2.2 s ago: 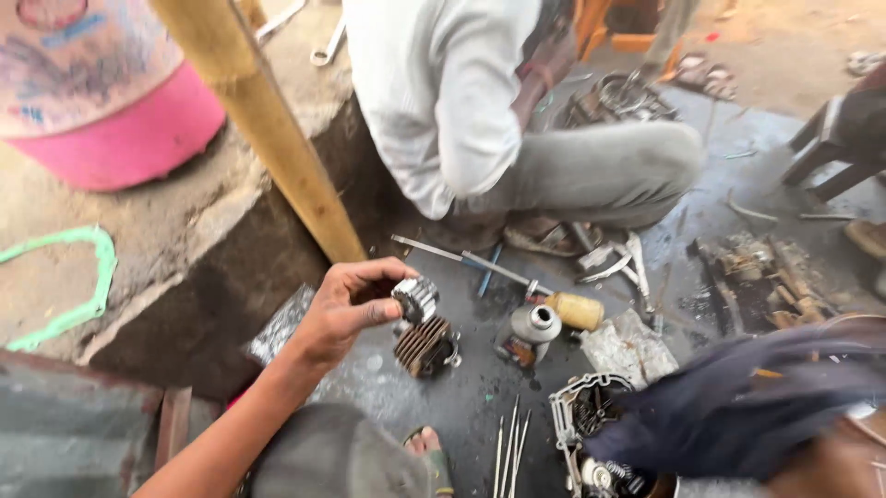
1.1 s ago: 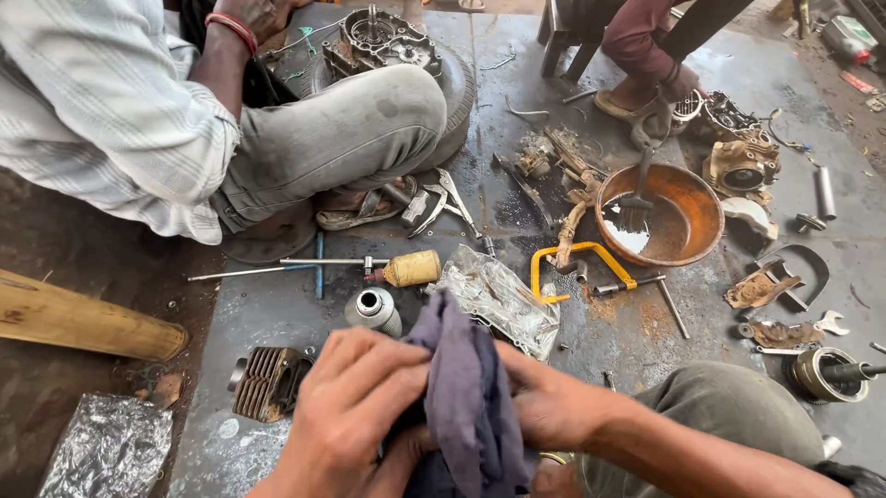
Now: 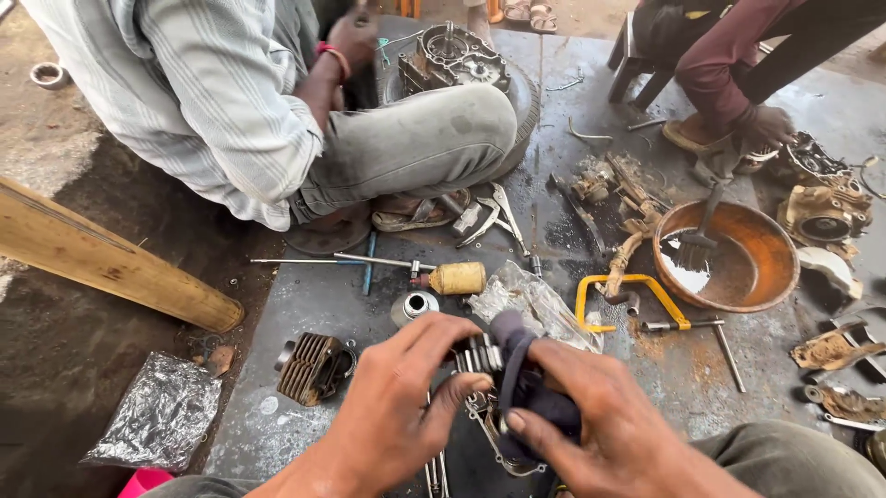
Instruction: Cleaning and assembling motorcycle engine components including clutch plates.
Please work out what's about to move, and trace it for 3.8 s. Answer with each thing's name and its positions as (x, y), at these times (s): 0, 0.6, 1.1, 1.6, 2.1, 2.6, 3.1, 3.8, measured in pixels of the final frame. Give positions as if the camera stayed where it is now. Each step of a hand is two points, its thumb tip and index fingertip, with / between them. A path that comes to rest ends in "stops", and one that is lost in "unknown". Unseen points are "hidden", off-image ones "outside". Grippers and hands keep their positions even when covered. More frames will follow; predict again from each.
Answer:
small metal gear: (478, 356) (494, 340) (488, 341) (485, 341) (489, 341) (487, 348) (480, 338) (492, 344)
dark purple cloth rag: (529, 387) (518, 398) (545, 381) (513, 402) (538, 399) (541, 386) (532, 385) (543, 390)
left hand: (491, 386)/(480, 335) (493, 365)/(492, 326) (500, 371)/(494, 318) (496, 364)/(486, 314) (494, 361)/(489, 312) (493, 369)/(498, 322) (488, 361)/(491, 310) (493, 363)/(491, 318)
right hand: (526, 419)/(528, 361) (543, 343)/(532, 329) (534, 349)/(536, 329) (506, 422)/(498, 399) (510, 393)/(505, 374) (531, 357)/(526, 340) (516, 385)/(513, 367) (532, 363)/(527, 347)

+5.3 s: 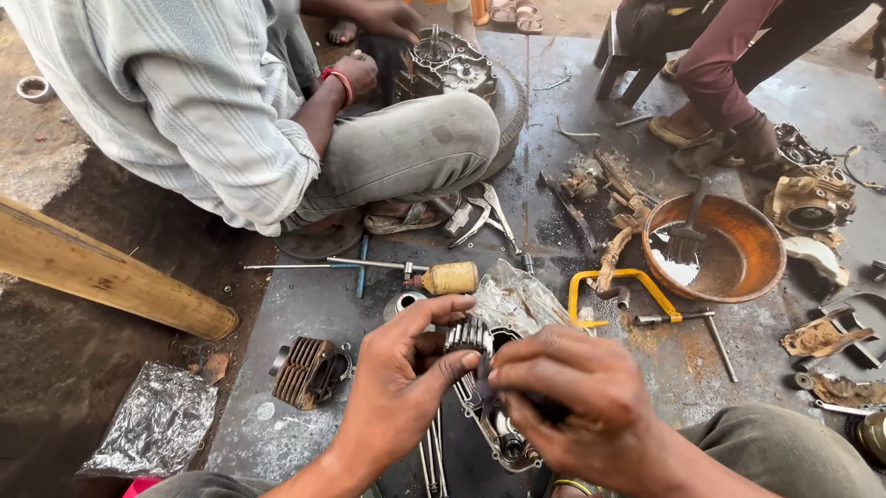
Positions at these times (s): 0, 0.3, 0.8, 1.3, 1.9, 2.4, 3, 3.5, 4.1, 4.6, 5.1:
dark purple cloth rag: (523, 394) (524, 389) (518, 388) (530, 384) (512, 390) (514, 383) (525, 383) (523, 377) (526, 386) (535, 389) (516, 374)
left hand: (478, 360)/(472, 312) (476, 360)/(476, 320) (471, 352)/(471, 314) (471, 352)/(471, 311) (478, 358)/(468, 322) (474, 355)/(475, 310) (477, 363)/(482, 311) (477, 361)/(473, 317) (478, 357)/(468, 317) (481, 364)/(484, 305) (471, 343)/(473, 306)
right hand: (507, 383)/(503, 370) (518, 365)/(512, 350) (506, 380)/(504, 366) (499, 373)/(497, 356) (509, 368)/(508, 354) (504, 368)/(503, 353) (515, 346)/(510, 334) (511, 358)/(504, 344) (507, 376)/(504, 358) (509, 376)/(508, 359) (512, 350)/(509, 330)

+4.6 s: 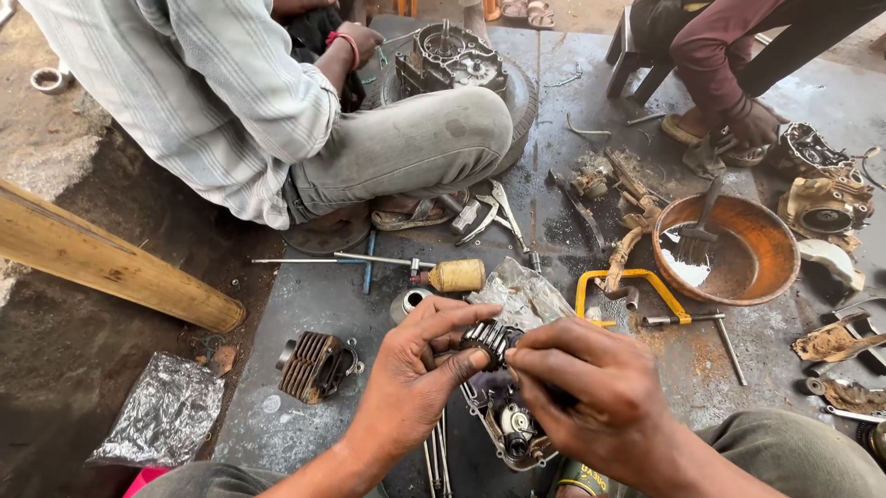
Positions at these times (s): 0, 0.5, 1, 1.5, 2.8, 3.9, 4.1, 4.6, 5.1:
small metal gear: (486, 342) (479, 331) (475, 329) (478, 328) (466, 362) (539, 365) (550, 368) (553, 362) (557, 363)
dark purple cloth rag: (543, 387) (524, 372) (518, 385) (524, 398) (570, 328) (538, 344) (557, 342) (547, 324) (555, 325)
left hand: (488, 361)/(492, 303) (478, 340)/(480, 303) (476, 338)/(477, 304) (481, 346)/(480, 301) (441, 328)/(496, 317) (534, 375)/(560, 354) (546, 390)/(562, 381) (552, 400)/(545, 362) (554, 401)/(526, 346)
right hand: (516, 374)/(516, 357) (519, 348)/(517, 328) (505, 367)/(504, 350) (497, 390)/(493, 375) (577, 346)/(600, 279) (542, 320)/(543, 315) (554, 328)/(569, 326) (570, 308)/(566, 310) (582, 302)/(566, 309)

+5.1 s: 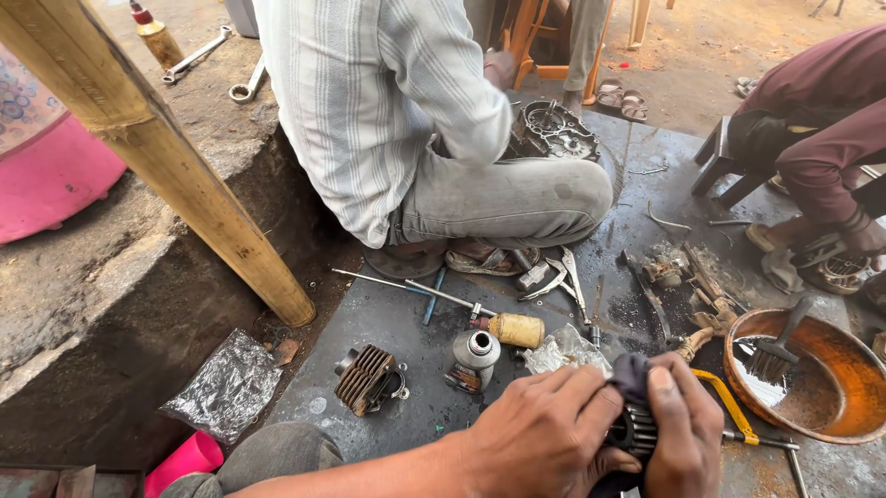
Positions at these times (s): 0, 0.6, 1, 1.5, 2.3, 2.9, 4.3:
small metal gear: (634, 430) (659, 424) (622, 431) (589, 390) hidden hidden (563, 405)
dark purple cloth rag: (631, 394) (664, 390) (621, 408) (579, 429) (560, 385) (567, 408) (597, 424)
left hand: (634, 463)/(611, 404) (659, 429)/(660, 436) (607, 457)/(608, 400) (585, 417)/(564, 364) (575, 412)/(581, 352) (572, 396)/(566, 377) (554, 444)/(577, 340)
right hand: (663, 377)/(644, 381) (686, 377)/(665, 368) (638, 361)/(615, 362) (573, 397)/(576, 351) (577, 424)/(566, 341) (550, 463)/(580, 400) (556, 444)/(588, 395)

